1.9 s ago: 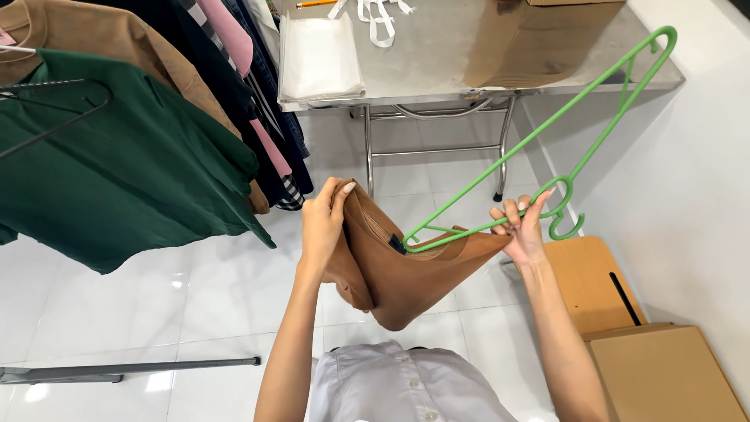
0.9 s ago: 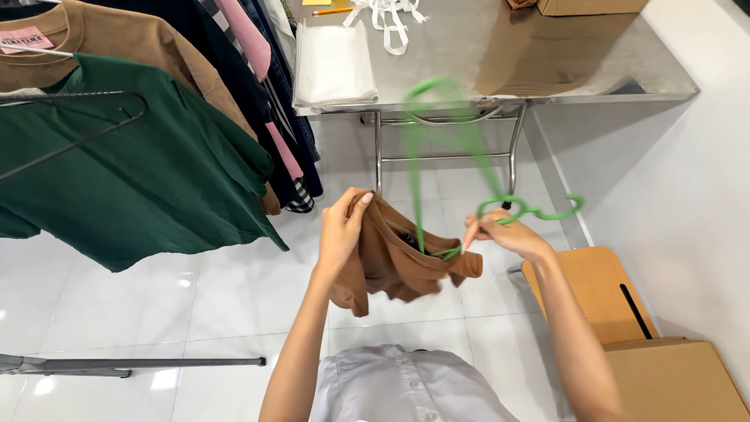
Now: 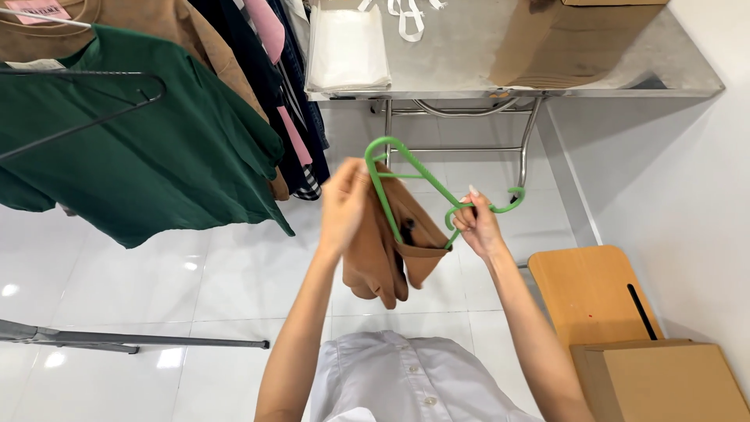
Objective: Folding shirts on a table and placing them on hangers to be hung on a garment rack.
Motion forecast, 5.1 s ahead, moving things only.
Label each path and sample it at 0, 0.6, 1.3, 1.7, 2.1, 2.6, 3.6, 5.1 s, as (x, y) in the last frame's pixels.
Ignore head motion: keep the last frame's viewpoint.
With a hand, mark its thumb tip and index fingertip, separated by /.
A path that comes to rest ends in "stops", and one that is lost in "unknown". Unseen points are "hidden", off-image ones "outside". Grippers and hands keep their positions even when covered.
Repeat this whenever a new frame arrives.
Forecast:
brown T-shirt: (387, 246) (425, 259) (438, 238) (443, 268) (432, 262) (425, 250) (518, 301) (508, 284)
green plastic hanger: (424, 199) (464, 198) (468, 193) (474, 194) (466, 189) (458, 202) (569, 259) (596, 240)
left hand: (366, 164)/(379, 165) (386, 219)/(395, 217) (397, 200)/(405, 201) (418, 198)/(412, 199) (402, 179)/(408, 188) (382, 189)/(387, 191) (432, 260)/(438, 257) (454, 198)/(462, 200)
right hand: (473, 191)/(463, 203) (493, 168)/(484, 183) (516, 174)/(507, 185) (509, 181)/(499, 192) (512, 178)/(481, 186) (485, 257)/(481, 250) (613, 251)/(605, 253) (648, 226)/(629, 225)

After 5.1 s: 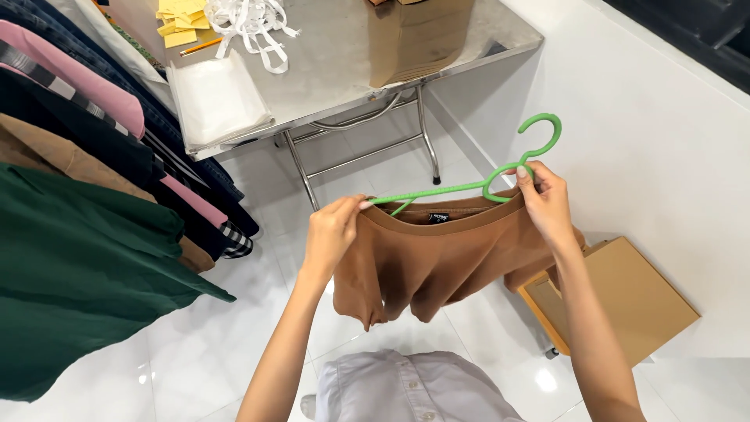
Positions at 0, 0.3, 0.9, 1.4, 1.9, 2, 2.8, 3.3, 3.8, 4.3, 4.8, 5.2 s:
brown T-shirt: (436, 260) (440, 264) (415, 264) (425, 253) (474, 267) (478, 271) (490, 298) (492, 298) (486, 294) (496, 294) (422, 267) (297, 284)
green plastic hanger: (486, 193) (460, 199) (419, 204) (446, 209) (500, 215) (510, 223) (547, 254) (544, 248) (541, 250) (537, 233) (413, 198) (250, 248)
left hand: (360, 203)/(367, 202) (393, 211)/(396, 212) (379, 213)/(373, 218) (407, 208)/(399, 215) (455, 200)/(449, 203) (465, 206)/(457, 208) (499, 226)/(489, 226) (496, 225)/(488, 226) (494, 228)/(485, 228) (484, 217)/(471, 215) (348, 212)/(334, 209) (160, 296)/(161, 300)
right hand: (520, 167)/(508, 171) (478, 177)/(470, 181) (466, 197)/(458, 191) (510, 223)/(517, 222) (621, 289)/(630, 289) (625, 306)/(634, 303) (606, 336)/(614, 346) (608, 326)/(618, 341) (587, 312)/(600, 337) (607, 289)/(623, 307) (495, 245)/(507, 248) (346, 238)/(349, 239)

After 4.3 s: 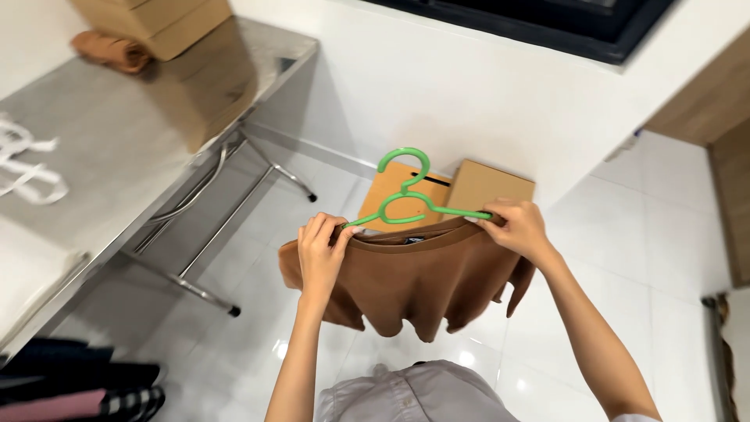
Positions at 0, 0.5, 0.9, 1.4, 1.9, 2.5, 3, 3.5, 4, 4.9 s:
brown T-shirt: (408, 279) (339, 301) (228, 415) outside outside outside outside outside outside outside
green plastic hanger: (404, 211) (289, 249) outside outside outside outside hidden hidden hidden hidden
left hand: (358, 225)/(348, 230) (234, 305)/(217, 313) outside outside outside outside outside outside outside outside
right hand: (473, 219)/(490, 225) (382, 241)/(392, 236) (250, 330)/(254, 327) outside outside outside outside outside outside (110, 188)/(106, 194)

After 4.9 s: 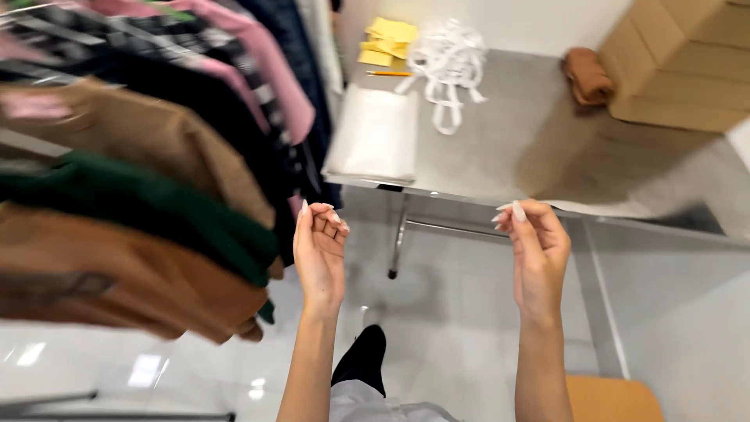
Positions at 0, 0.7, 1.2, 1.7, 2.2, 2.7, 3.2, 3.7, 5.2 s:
brown T-shirt: (587, 76) (587, 76) (587, 76) (587, 76) (581, 71) (567, 117) (507, 134) (544, 140) (614, 169)
left hand: (305, 207)/(325, 209) (469, 92)/(476, 99) (507, 69)/(513, 75) (501, 61)/(506, 67) (496, 65)/(501, 69) (501, 147)/(495, 154) (503, 143)/(488, 151) (548, 155)/(534, 159) (538, 171)/(524, 160)
right hand: (518, 211)/(509, 210) (585, 139)/(577, 141) (581, 102)/(577, 104) (560, 93)/(567, 89) (567, 106)/(584, 84) (550, 158)/(571, 134) (505, 177)/(520, 159) (553, 175)/(558, 168) (694, 183)/(716, 170)

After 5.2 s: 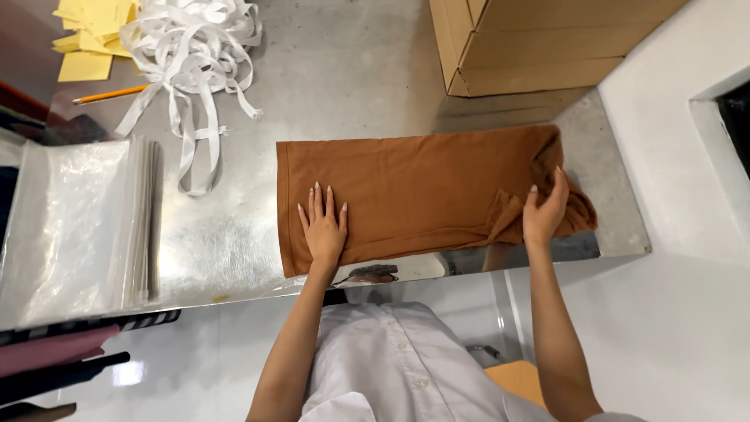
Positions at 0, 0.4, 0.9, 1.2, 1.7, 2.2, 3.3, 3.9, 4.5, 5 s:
brown T-shirt: (428, 197) (427, 200) (391, 196) (364, 213) (300, 289) (252, 402) outside outside outside outside
left hand: (346, 205)/(330, 189) (350, 208)/(335, 190) (388, 199)/(386, 192) (397, 216)/(398, 219) (301, 333)/(302, 320) outside outside outside outside outside
right hand: (537, 186)/(560, 166) (553, 195)/(579, 173) (478, 176)/(490, 178) (385, 244)/(388, 227) (292, 341)/(300, 329) outside outside outside outside outside

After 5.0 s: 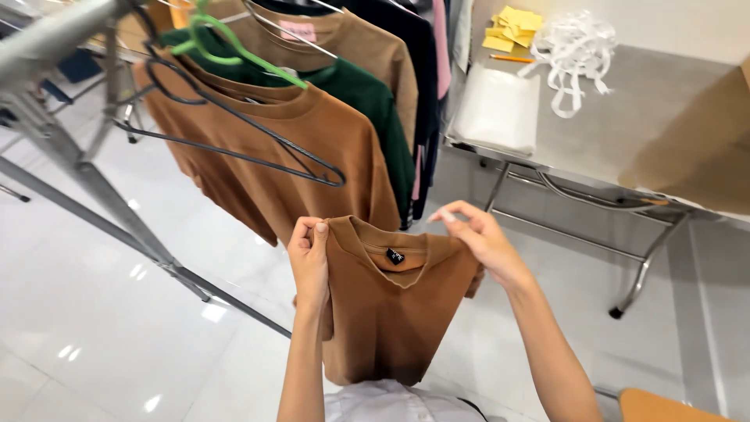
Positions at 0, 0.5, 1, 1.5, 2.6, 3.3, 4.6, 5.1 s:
brown T-shirt: (387, 299) (349, 252) (388, 260) (477, 315) (697, 334) (700, 375) outside outside
black plastic hanger: (217, 123) (232, 110) (324, 91) (617, 185) outside outside outside outside
left hand: (322, 221)/(327, 227) (290, 155)/(317, 162) (375, 186)/(380, 196) (471, 250)/(471, 249) (663, 286)/(634, 295) (713, 327)/(688, 310) (646, 304)/(646, 300) (691, 313)/(699, 311)
right hand: (445, 223)/(434, 219) (336, 159)/(338, 165) (407, 203)/(411, 209) (599, 237)/(556, 236) outside outside outside outside

